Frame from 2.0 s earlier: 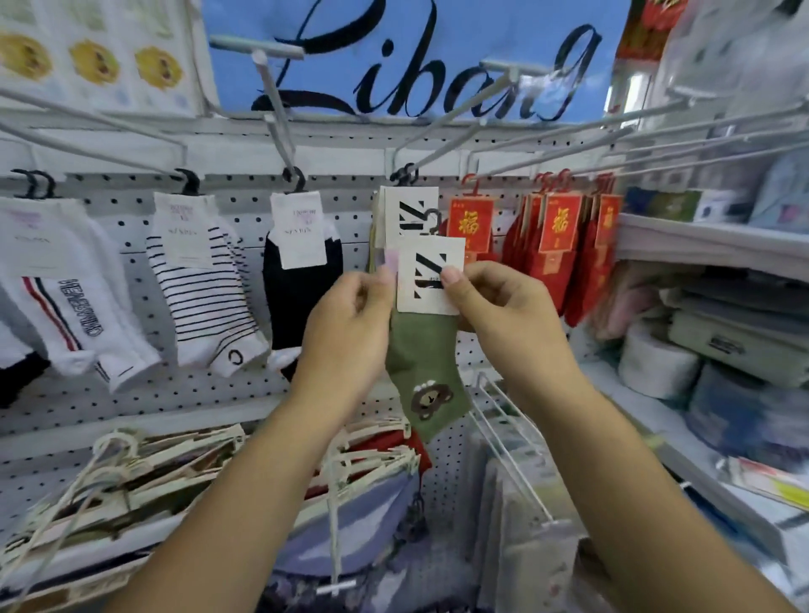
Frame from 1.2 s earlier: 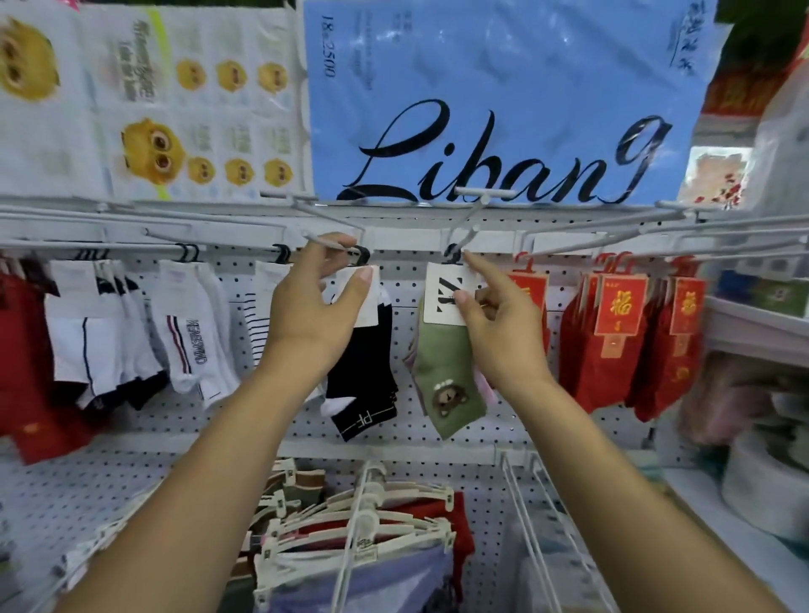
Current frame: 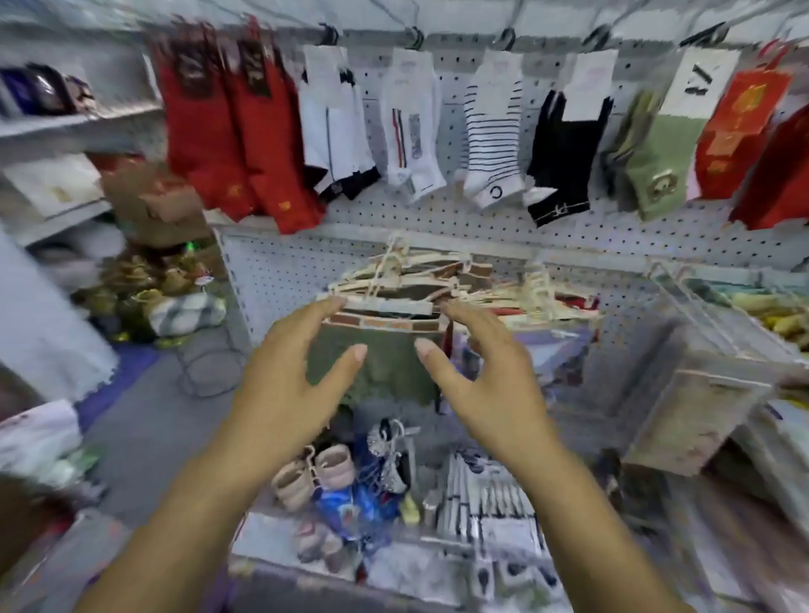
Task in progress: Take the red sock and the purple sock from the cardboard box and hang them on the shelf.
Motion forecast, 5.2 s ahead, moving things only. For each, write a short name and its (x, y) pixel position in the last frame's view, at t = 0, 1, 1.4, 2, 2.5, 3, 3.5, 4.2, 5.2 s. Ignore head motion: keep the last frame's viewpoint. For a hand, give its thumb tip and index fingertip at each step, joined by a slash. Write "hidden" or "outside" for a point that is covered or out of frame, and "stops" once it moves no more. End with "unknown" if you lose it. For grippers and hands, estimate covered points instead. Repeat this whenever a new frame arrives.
red sock with round orange sticker: hidden (43, 515) (43, 515) (27, 524) outside outside outside outside outside
purple bear sock: hidden hidden (43, 537) (43, 537) (43, 537) (43, 537) (24, 589) (31, 556) outside
left hand: (363, 346)/(353, 299) outside outside outside outside outside outside outside outside
right hand: (422, 343)/(436, 302) outside outside (28, 527)/(25, 516) outside outside/(19, 546) (38, 564)/(38, 568) (11, 559)/(24, 557) outside

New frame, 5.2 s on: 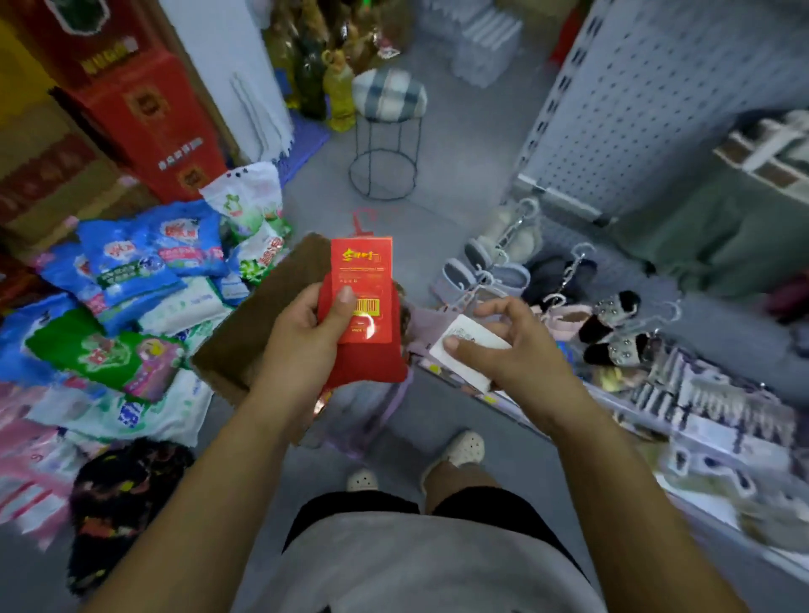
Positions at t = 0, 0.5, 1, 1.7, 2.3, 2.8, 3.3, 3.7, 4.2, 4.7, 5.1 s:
red sock with round orange sticker: (365, 313) (781, 438) outside outside outside outside outside outside outside outside outside
purple bear sock: (463, 344) outside outside outside outside outside outside outside outside stops
left hand: (353, 287)/(365, 291) (772, 377)/(771, 361) outside outside outside outside outside unknown
right hand: (449, 345)/(474, 320) outside outside outside outside outside unknown

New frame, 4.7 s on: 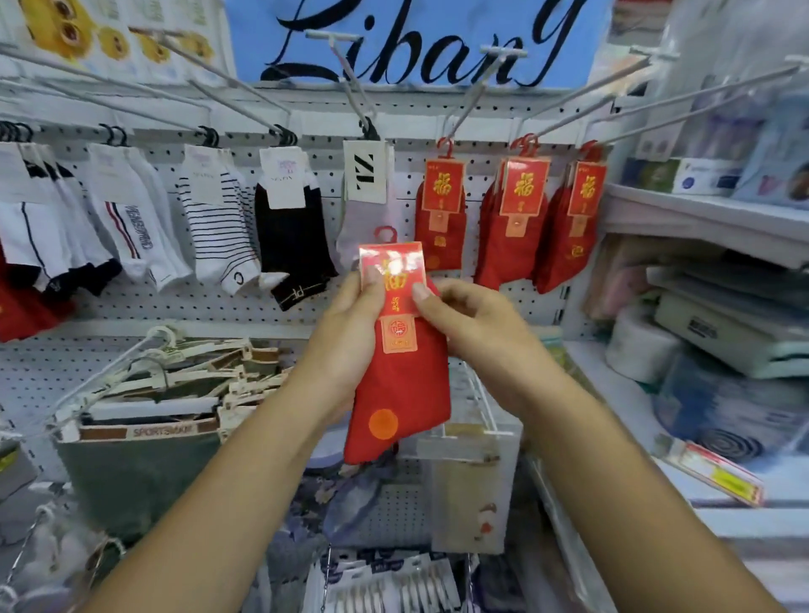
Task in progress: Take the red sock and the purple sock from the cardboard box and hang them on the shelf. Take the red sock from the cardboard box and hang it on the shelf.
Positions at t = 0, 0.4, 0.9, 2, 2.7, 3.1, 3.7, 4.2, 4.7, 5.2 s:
red sock with round orange sticker: (399, 350) (518, 337) (534, 220) (527, 220) hidden hidden hidden hidden hidden hidden
left hand: (374, 264)/(398, 267) (482, 254)/(480, 269) (498, 129)/(470, 97) (426, 254)/(413, 210) outside outside unknown
right hand: (418, 286)/(404, 302) (546, 290)/(535, 297) (564, 178)/(586, 141) (511, 253)/(525, 222) outside outside outside outside outside outside

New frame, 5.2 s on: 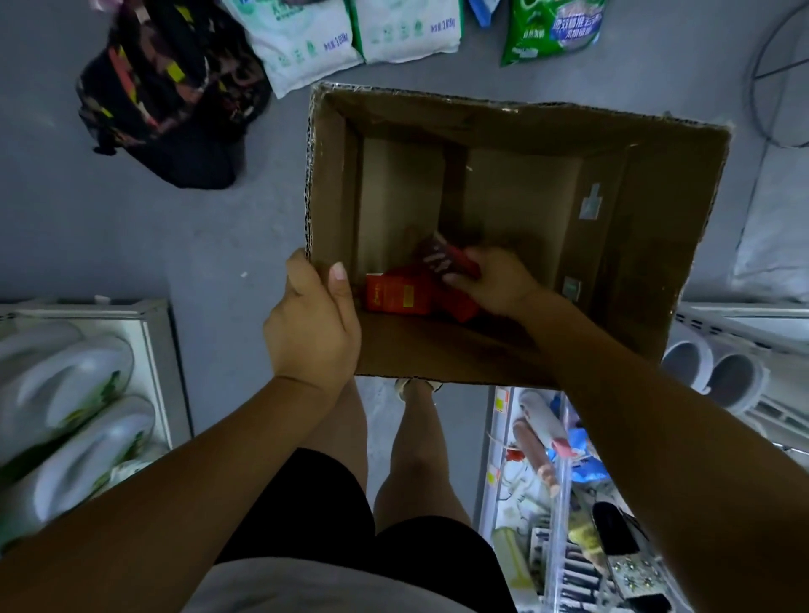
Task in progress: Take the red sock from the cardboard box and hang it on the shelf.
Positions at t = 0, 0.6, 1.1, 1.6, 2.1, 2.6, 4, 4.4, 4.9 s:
red sock with dark brown label: (455, 272) (415, 283) (561, 352) outside outside outside hidden hidden hidden
red sock with red label and gold character: (404, 293) (397, 300) (504, 292) outside outside outside hidden hidden hidden
open cardboard box: (503, 240) (509, 238) (476, 230) (467, 197) (467, 197) (467, 197) hidden hidden hidden
left hand: (336, 264)/(305, 255) (336, 264)/(312, 257) (389, 283)/(360, 232) outside outside outside unknown
right hand: (447, 275)/(453, 272) (413, 280)/(414, 268) (575, 312)/(574, 291) outside outside outside unknown

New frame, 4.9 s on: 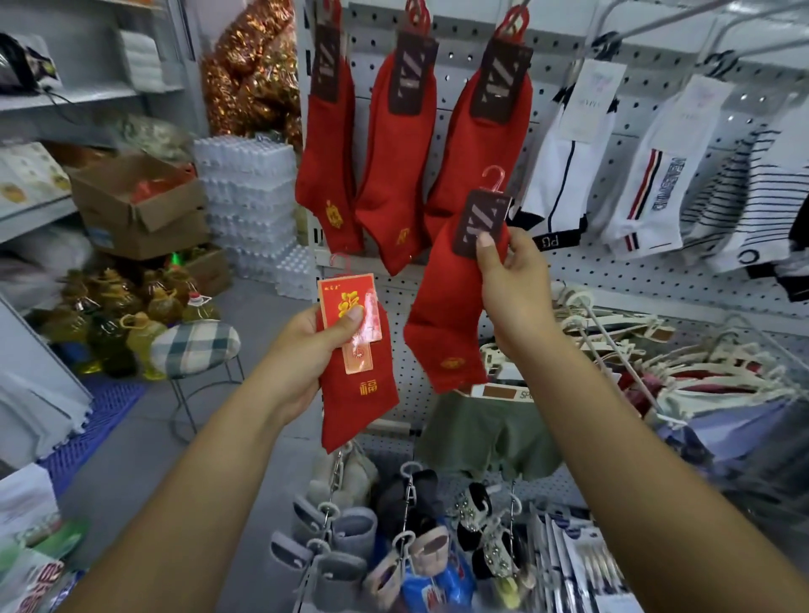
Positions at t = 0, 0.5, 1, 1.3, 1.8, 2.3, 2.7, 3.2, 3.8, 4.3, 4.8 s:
red sock with dark brown label: (455, 291) (421, 203) (393, 166) (390, 152) (416, 115) hidden hidden hidden hidden hidden hidden
red sock with red label and gold character: (355, 360) (319, 262) (321, 245) (325, 246) (419, 292) outside outside outside outside outside outside
left hand: (360, 310)/(367, 311) (305, 194)/(314, 196) (303, 168)/(318, 175) (313, 171)/(326, 178) (399, 206)/(427, 216) outside outside outside outside outside outside
right hand: (482, 229)/(476, 229) (444, 101)/(439, 109) (409, 81)/(408, 85) (409, 85)/(408, 95) (489, 201)/(474, 224) outside outside outside outside outside outside

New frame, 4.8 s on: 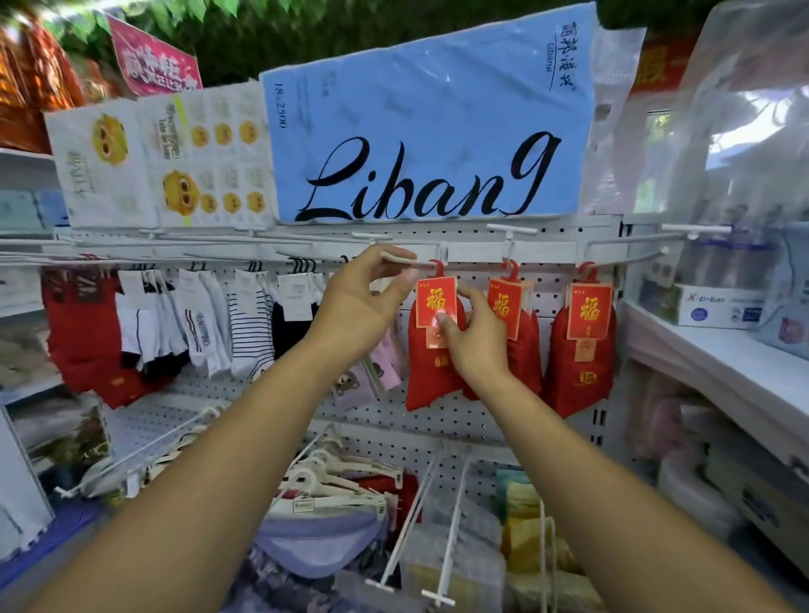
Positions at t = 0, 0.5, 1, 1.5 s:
left hand: (413, 269)/(414, 261) (436, 354)/(419, 331) (490, 345)/(486, 334) (478, 359)/(474, 338)
right hand: (442, 312)/(456, 289) (517, 350)/(535, 345) (519, 349)/(518, 348) (568, 383)/(599, 375)

